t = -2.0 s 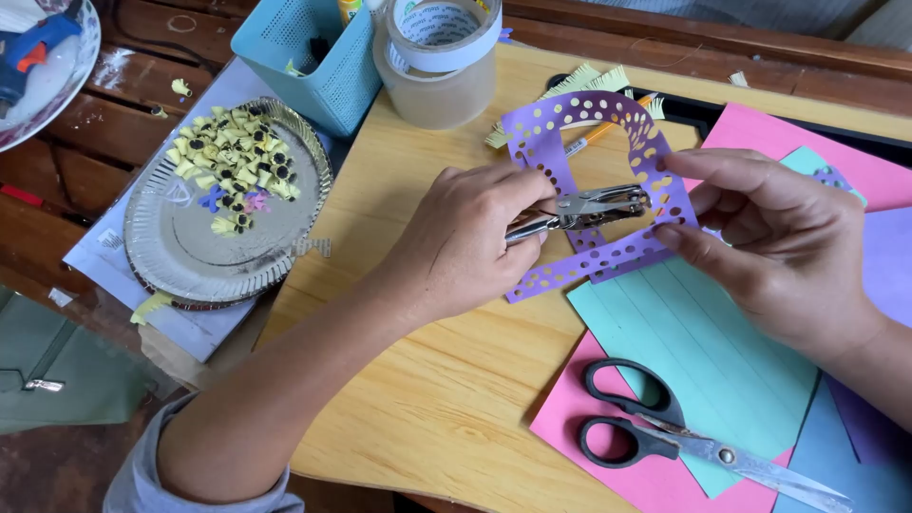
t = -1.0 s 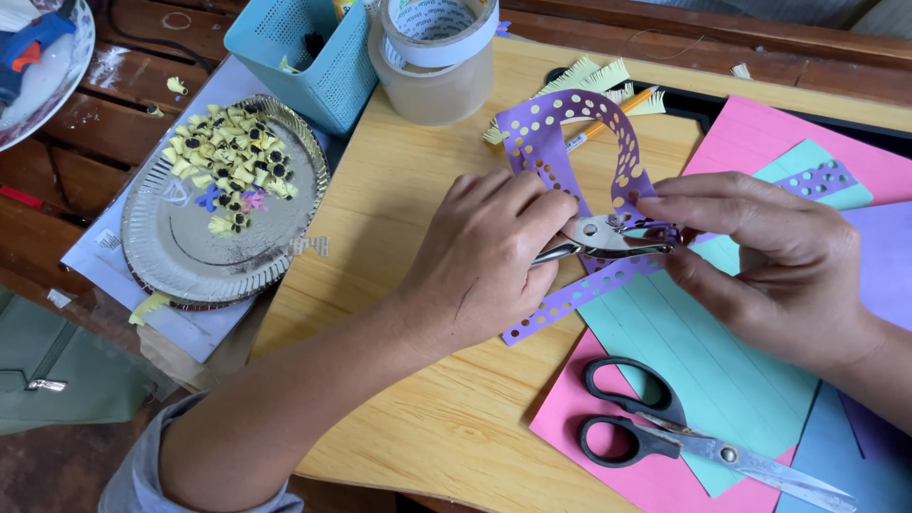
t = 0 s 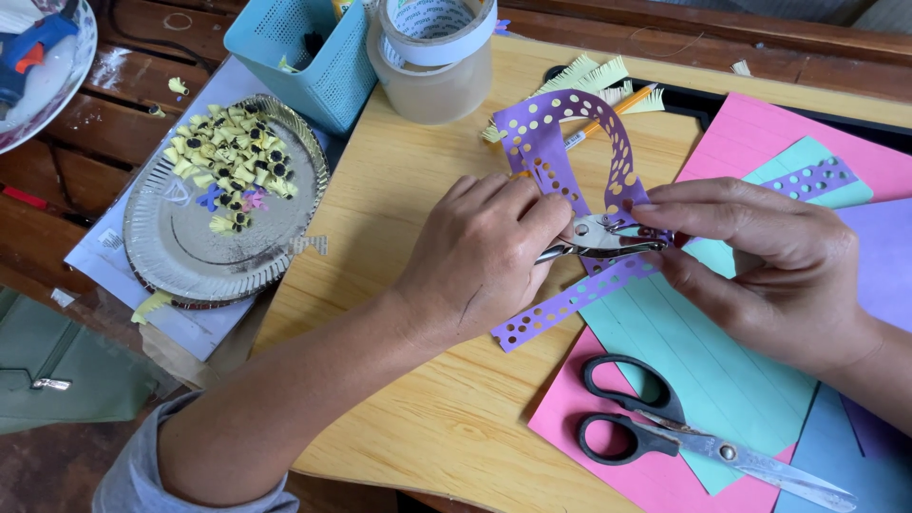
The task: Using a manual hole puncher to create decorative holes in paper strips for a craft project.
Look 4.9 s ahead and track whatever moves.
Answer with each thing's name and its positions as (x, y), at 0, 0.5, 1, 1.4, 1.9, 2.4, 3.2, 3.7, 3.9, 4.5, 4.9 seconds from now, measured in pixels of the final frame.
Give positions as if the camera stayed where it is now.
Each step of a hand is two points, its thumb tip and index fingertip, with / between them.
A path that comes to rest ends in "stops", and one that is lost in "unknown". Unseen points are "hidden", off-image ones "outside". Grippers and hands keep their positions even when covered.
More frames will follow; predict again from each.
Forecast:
metal hole puncher: (590, 237) (589, 239) (590, 238) (570, 215) (562, 224) (555, 204) (555, 201) (601, 197) (567, 157) (576, 174) (576, 214)
purple hole-punched paper strip: (628, 204) (626, 203) (625, 203) (651, 194) (643, 218) (666, 222) (685, 283) (674, 276) (685, 239) (656, 167) (703, 195)
left hand: (549, 225)/(550, 229) (547, 225)/(552, 235) (547, 230)/(541, 238) (511, 233)/(526, 220) (506, 240)/(520, 224) (505, 227)/(523, 208) (543, 228)/(567, 218) (588, 233)/(591, 201) (556, 205)/(555, 195) (576, 240)/(565, 230) (533, 237)/(556, 223)
right hand: (657, 249)/(646, 213) (655, 249)/(640, 212) (645, 255)/(639, 211) (653, 234)/(655, 174) (664, 241)/(629, 168) (690, 230)/(631, 181) (729, 182)/(713, 95) (732, 261)/(688, 161) (765, 136)/(795, 102) (719, 230)/(705, 110) (688, 238)/(708, 140)

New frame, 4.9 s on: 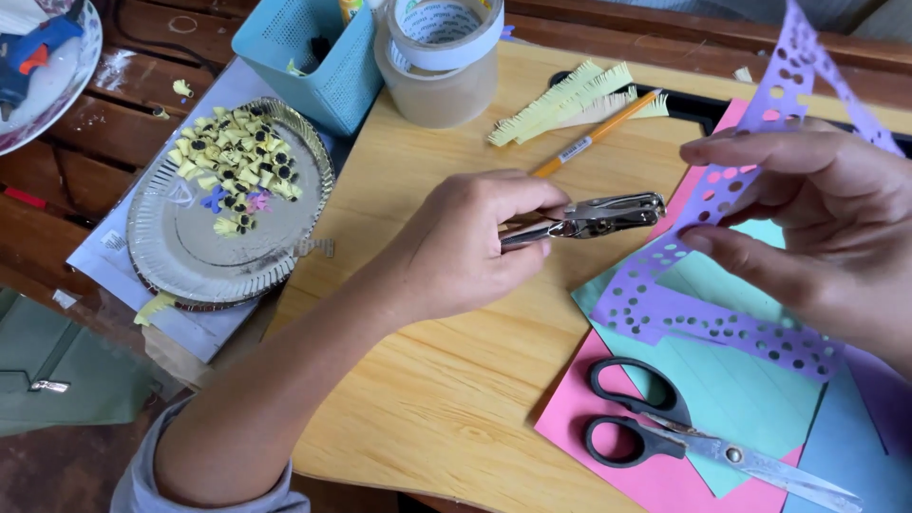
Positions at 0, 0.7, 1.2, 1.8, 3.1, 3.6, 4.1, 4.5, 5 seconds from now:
metal hole puncher: (580, 221) (588, 233) (587, 236) (585, 240) (585, 233) (589, 239) (588, 244) (587, 245) (585, 231)
purple hole-punched paper strip: (705, 204) (730, 179) (728, 182) (725, 189) (730, 168) (723, 176) (720, 181) (720, 181) (690, 203)
left hand: (537, 244)/(560, 230) (520, 227)/(560, 216) (514, 228)/(549, 225) (523, 218)/(540, 230) (516, 230)/(548, 216) (536, 228)/(546, 228) (529, 228)/(543, 235) (530, 223)/(539, 240) (537, 229)/(547, 225)
right hand: (691, 245)/(710, 149) (676, 232)/(680, 189) (669, 249)/(670, 203) (662, 260)/(663, 218) (675, 237)/(684, 174) (677, 250)/(672, 184) (669, 253)/(665, 193) (665, 253)/(664, 197) (665, 242)/(676, 177)

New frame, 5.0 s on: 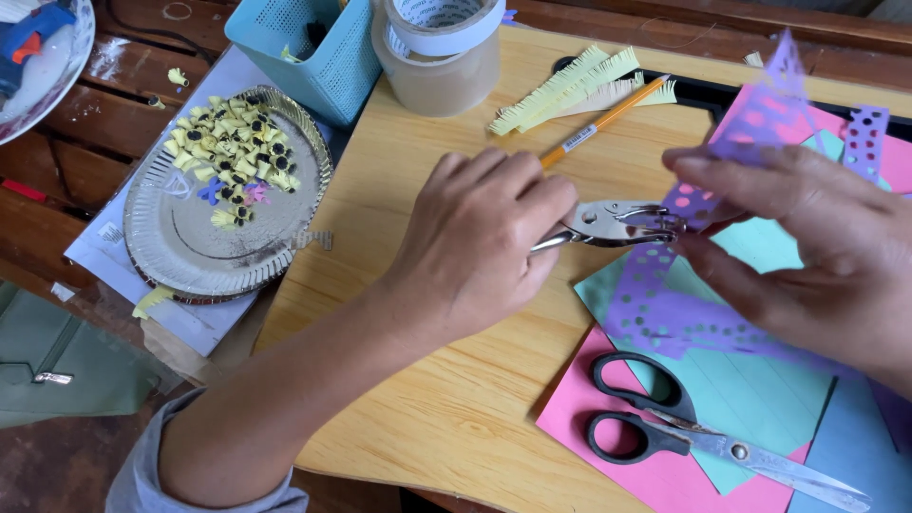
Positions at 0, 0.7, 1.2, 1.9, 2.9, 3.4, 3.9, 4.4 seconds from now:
purple hole-punched paper strip: (701, 195) (677, 160) (676, 162) (690, 180) stops
left hand: (541, 222)/(552, 218) (553, 195)/(581, 150) (543, 220)/(579, 207) (524, 244)/(559, 221) (550, 215)/(550, 220) (561, 211)/(547, 226) (549, 209)/(544, 228) (536, 211)/(542, 227)
right hand: (674, 235)/(687, 168) (675, 219)/(670, 181) (679, 226)/(670, 184) (684, 227)/(701, 143) (680, 244)/(661, 206) (674, 236)/(657, 208) stops

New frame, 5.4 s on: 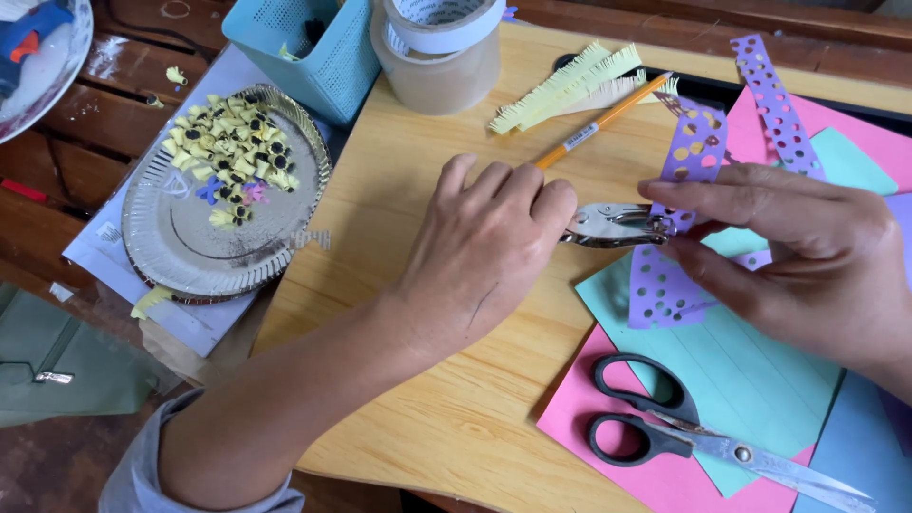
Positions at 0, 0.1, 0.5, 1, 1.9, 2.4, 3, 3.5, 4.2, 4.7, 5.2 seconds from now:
metal hole puncher: (586, 224) (584, 221) (570, 215) (562, 221) (559, 216) (558, 213) (573, 233) (579, 242) stops
purple hole-punched paper strip: (693, 161) (697, 159) (710, 154) (713, 125) (684, 158) (719, 143) (735, 156) (727, 168) (721, 168) (720, 169) (728, 162)
left hand: (537, 196)/(540, 220) (542, 190)/(553, 186) (534, 196)/(543, 172) (513, 208)/(531, 198) (500, 208)/(524, 194) (488, 208)/(521, 195) (527, 190)/(551, 174) (516, 199)/(538, 199) (500, 217)/(520, 240) (494, 217)/(515, 245) (521, 205)/(532, 229)
right hand: (669, 241)/(657, 193) (668, 236)/(659, 186) (680, 223)/(686, 184) (706, 222)/(696, 140) (679, 241)/(692, 123) (694, 214)/(667, 185) (672, 244)/(657, 217) (661, 252)/(644, 225) stops

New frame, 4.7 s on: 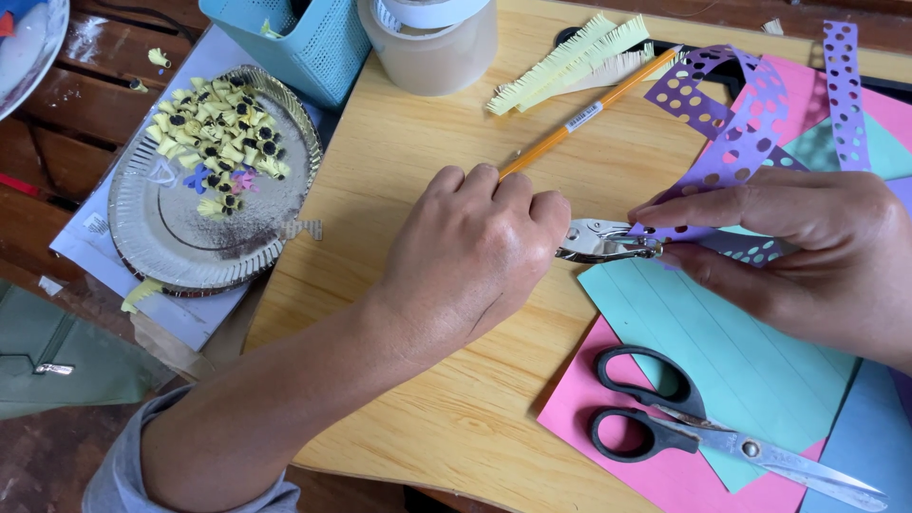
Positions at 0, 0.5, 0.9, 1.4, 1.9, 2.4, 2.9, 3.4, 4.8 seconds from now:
purple hole-punched paper strip: (735, 152) (744, 145) (748, 145) (767, 141) (765, 147) (763, 151) (780, 136) (772, 143) (767, 146)
left hand: (492, 206)/(515, 235) (520, 193)/(532, 219) (530, 184)/(543, 177) (505, 197)/(525, 208) (494, 208)/(517, 233) (491, 209)/(511, 242) (528, 182)/(538, 203) (528, 176)/(540, 177) (511, 200)/(518, 233)
right hand: (664, 245)/(645, 213) (668, 247)/(649, 212) (677, 237)/(655, 199) (677, 234)/(652, 211) (679, 235)/(652, 214) (677, 241)/(651, 216) (677, 234)/(654, 210) (685, 225)/(655, 206) (685, 227)/(649, 215)

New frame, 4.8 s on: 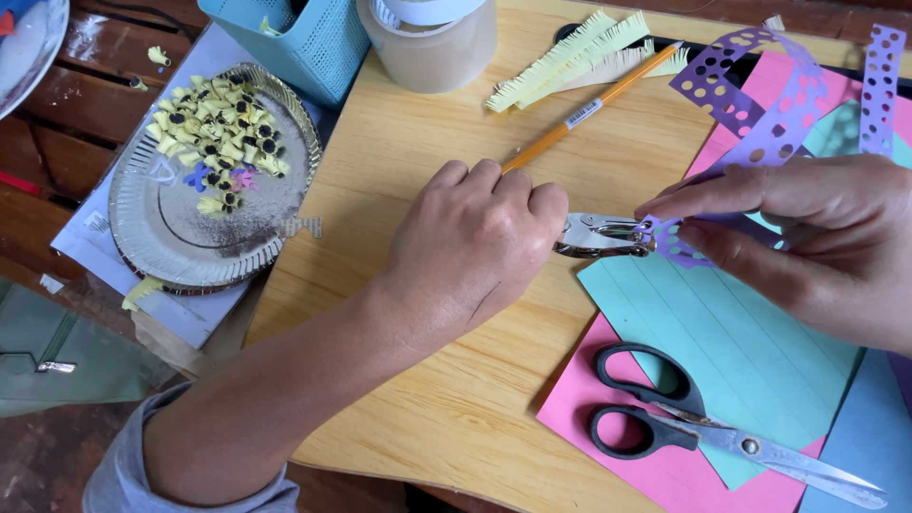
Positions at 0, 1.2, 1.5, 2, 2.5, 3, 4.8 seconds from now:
metal hole puncher: (574, 234) (574, 221) (561, 195) (565, 209) (567, 213) (564, 202) (442, 88)
purple hole-punched paper strip: (770, 141) (768, 136) (779, 130) (810, 106) (808, 124) (740, 139) outside
left hand: (511, 198)/(518, 231) (543, 170)/(543, 168) (535, 176)/(536, 126) (527, 193)/(540, 147) (528, 196)/(544, 169) (516, 196)/(536, 201) (486, 126)/(507, 73)
right hand: (686, 224)/(650, 211) (682, 222)/(654, 192) (688, 218)/(659, 170) (703, 220)/(704, 128) (703, 219)/(692, 141) (711, 217)/(736, 97) outside

